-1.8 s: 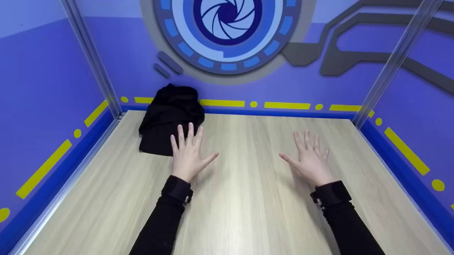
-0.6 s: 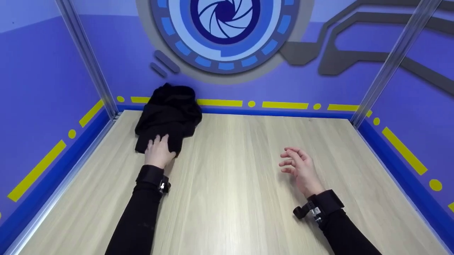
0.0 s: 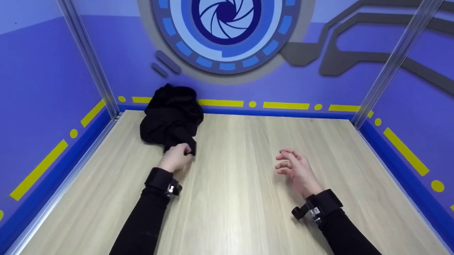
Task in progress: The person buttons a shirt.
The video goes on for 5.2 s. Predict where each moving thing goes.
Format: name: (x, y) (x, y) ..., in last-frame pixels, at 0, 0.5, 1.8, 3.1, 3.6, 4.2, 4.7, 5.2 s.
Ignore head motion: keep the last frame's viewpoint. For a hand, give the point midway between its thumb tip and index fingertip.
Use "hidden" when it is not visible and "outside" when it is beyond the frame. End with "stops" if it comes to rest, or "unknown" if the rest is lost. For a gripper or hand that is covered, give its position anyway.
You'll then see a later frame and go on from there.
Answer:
black button-up shirt: (172, 117) (189, 130) (248, 145) (248, 145) (239, 144) (248, 139) (244, 150) (245, 157)
left hand: (193, 157) (238, 163) (213, 153) (214, 133) (219, 155) (203, 127) (201, 143) (230, 156)
right hand: (283, 154) (253, 157) (304, 148) (252, 181) (265, 156) (295, 133) (272, 163) (272, 164)

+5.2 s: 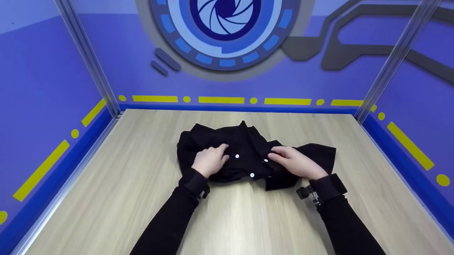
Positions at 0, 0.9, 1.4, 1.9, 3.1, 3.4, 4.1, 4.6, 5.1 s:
black button-up shirt: (247, 154) (247, 156) (235, 146) (233, 149) (224, 147) (217, 149) (214, 146) (224, 158) (248, 163)
left hand: (231, 154) (242, 134) (178, 108) (212, 135) (217, 123) (202, 132) (256, 158) (245, 138) (229, 133)
right hand: (274, 161) (271, 155) (274, 152) (284, 160) (277, 156) (266, 160) (266, 152) (262, 164) (283, 144)

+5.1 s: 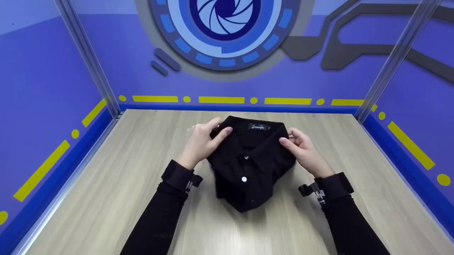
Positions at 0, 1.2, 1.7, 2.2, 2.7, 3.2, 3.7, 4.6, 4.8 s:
black button-up shirt: (248, 163) (251, 171) (252, 159) (253, 167) (254, 167) (252, 158) (250, 157) (254, 154) (253, 156)
left hand: (229, 133) (218, 156) (208, 136) (210, 147) (199, 163) (189, 136) (186, 140) (192, 133) (201, 142)
right hand: (283, 144) (288, 155) (293, 147) (302, 145) (311, 155) (320, 135) (317, 138) (324, 129) (312, 136)

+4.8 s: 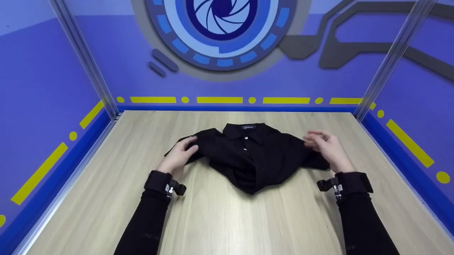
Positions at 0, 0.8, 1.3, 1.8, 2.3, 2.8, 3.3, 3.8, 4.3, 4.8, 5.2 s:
black button-up shirt: (252, 156) (252, 155) (252, 154) (249, 151) (250, 152) (249, 143) (245, 153) (245, 156) (240, 157) (245, 162) (248, 159)
left hand: (199, 142) (215, 152) (224, 156) (225, 152) (229, 150) (217, 130) (210, 148) (214, 157) (211, 139) (203, 129) (207, 132)
right hand: (311, 135) (291, 165) (289, 151) (289, 144) (281, 152) (294, 137) (288, 144) (284, 165) (278, 155) (293, 136) (299, 138)

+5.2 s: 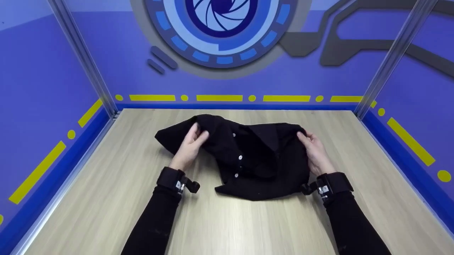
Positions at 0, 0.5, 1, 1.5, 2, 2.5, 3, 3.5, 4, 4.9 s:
black button-up shirt: (248, 157) (248, 160) (247, 160) (239, 148) (243, 157) (243, 166) (243, 151) (240, 165) (240, 163) (251, 162)
left hand: (207, 130) (207, 152) (218, 154) (210, 126) (203, 134) (212, 173) (206, 141) (206, 172) (203, 154) (222, 147)
right hand: (300, 136) (293, 164) (282, 170) (282, 139) (289, 143) (283, 167) (294, 147) (288, 163) (288, 161) (297, 166)

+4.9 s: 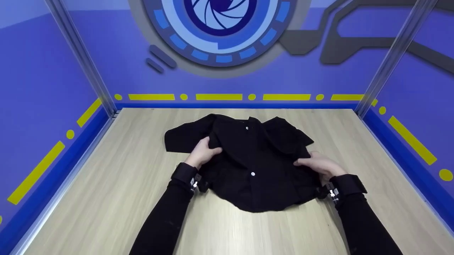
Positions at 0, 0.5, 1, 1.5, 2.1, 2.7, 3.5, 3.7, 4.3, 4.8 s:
black button-up shirt: (250, 161) (243, 166) (244, 173) (243, 175) (245, 182) (244, 172) (244, 171) (243, 156) (243, 153) (242, 150)
left hand: (222, 146) (202, 155) (201, 147) (218, 143) (212, 149) (210, 143) (200, 168) (195, 145) (204, 166) (198, 162)
right hand: (297, 165) (290, 172) (299, 143) (275, 147) (277, 150) (277, 144) (300, 178) (304, 152) (297, 159) (304, 160)

